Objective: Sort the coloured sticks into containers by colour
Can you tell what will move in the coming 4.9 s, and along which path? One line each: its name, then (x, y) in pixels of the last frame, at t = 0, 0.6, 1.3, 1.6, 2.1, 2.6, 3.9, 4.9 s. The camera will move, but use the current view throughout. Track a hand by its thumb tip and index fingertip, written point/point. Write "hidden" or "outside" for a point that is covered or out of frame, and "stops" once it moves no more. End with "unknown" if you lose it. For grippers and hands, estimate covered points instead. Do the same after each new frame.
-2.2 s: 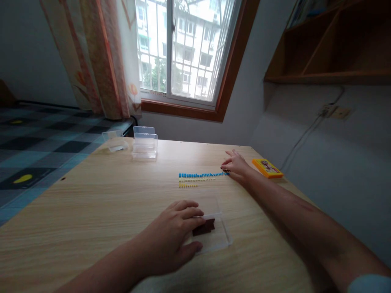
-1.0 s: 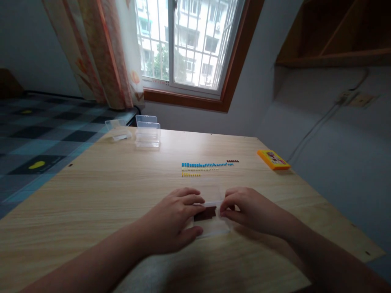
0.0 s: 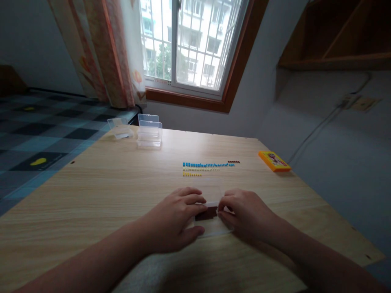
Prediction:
small brown stick: (231, 162) (231, 162) (231, 162) (231, 162) (231, 162) (231, 162) (230, 161) (219, 215)
right hand: (223, 211)/(221, 215) (224, 212)/(221, 218) (224, 213)/(225, 221) (223, 211)/(226, 220) (225, 214)/(225, 222) (225, 220)/(230, 231) (229, 161)/(230, 160) (225, 217)/(220, 224)

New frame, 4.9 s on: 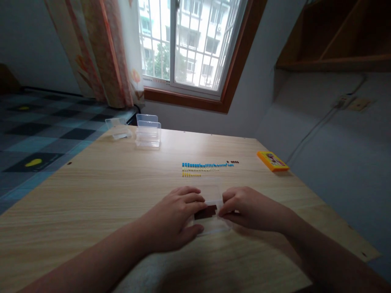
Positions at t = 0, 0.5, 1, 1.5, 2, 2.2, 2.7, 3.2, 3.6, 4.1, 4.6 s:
small brown stick: (228, 162) (228, 162) (228, 162) (228, 162) (228, 162) (228, 162) (227, 161) (228, 160) (226, 202) (218, 214) (218, 215)
right hand: (224, 218)/(219, 224) (227, 209)/(224, 215) (223, 213)/(221, 220) (225, 214)/(218, 220) (226, 201)/(221, 206) (234, 165)/(229, 166) (227, 161)/(231, 161) (226, 159)/(229, 159) (229, 200)/(227, 205) (225, 215)/(217, 219) (226, 218)/(223, 226)

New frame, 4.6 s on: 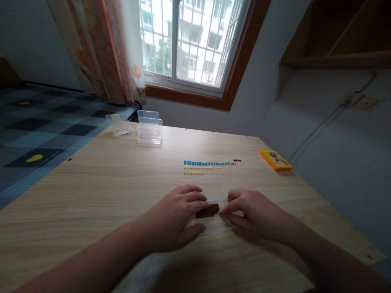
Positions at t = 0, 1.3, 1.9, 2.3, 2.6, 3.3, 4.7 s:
small brown stick: (236, 160) (236, 160) (236, 160) (236, 160) (236, 160) (236, 159) (219, 217)
right hand: (228, 217)/(225, 226) (228, 214)/(227, 223) (228, 216)/(230, 227) (249, 158)/(246, 160) (243, 156)/(239, 156) (237, 157)/(234, 158) (224, 219)/(216, 224)

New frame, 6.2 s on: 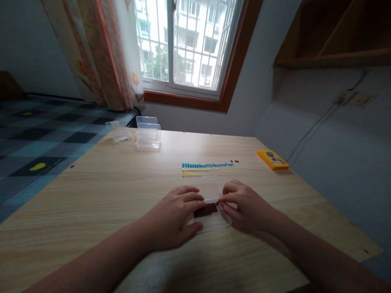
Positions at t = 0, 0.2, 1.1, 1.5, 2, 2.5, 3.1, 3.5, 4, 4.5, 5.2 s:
small brown stick: (238, 161) (238, 161) (238, 161) (238, 161) (237, 160) (244, 159) (216, 221) (217, 221) (218, 206) stops
right hand: (222, 204)/(221, 211) (222, 205)/(223, 213) (232, 182)/(229, 186) (241, 160)/(239, 159) (236, 159)/(238, 156) (243, 161)/(242, 162) (221, 221)/(215, 227) (226, 221)/(218, 226) (227, 210)/(227, 217) (225, 210)/(229, 217) (225, 207)/(227, 214)

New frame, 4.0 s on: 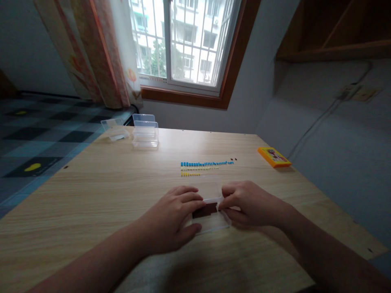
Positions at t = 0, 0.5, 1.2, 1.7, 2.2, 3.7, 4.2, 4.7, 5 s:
small brown stick: (235, 160) (235, 160) (235, 160) (235, 160) (235, 160) (213, 217) (214, 219) (217, 207) (218, 205)
right hand: (227, 210)/(227, 217) (225, 210)/(229, 218) (225, 207)/(227, 214) (222, 206)/(227, 214) (241, 157)/(239, 157) (213, 224)/(214, 221) (221, 221)/(216, 225) (224, 210)/(222, 215) (223, 208)/(222, 212)

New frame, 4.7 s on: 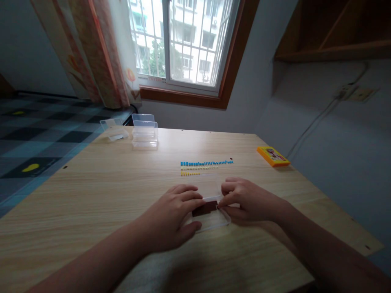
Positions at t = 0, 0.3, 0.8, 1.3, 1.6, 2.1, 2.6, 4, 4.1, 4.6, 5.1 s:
small brown stick: (232, 159) (232, 159) (232, 159) (232, 159) (238, 161) (227, 197) (214, 217) (219, 208) (218, 207) (219, 207) hidden
right hand: (224, 208)/(222, 214) (223, 206)/(222, 211) (238, 160)/(233, 158) (233, 159)/(231, 159) (235, 160)/(237, 161) (227, 196)/(225, 199) (219, 219)/(214, 223) (229, 210)/(226, 217) (229, 211)/(227, 217) (227, 211)/(226, 217) (224, 190)/(218, 191)

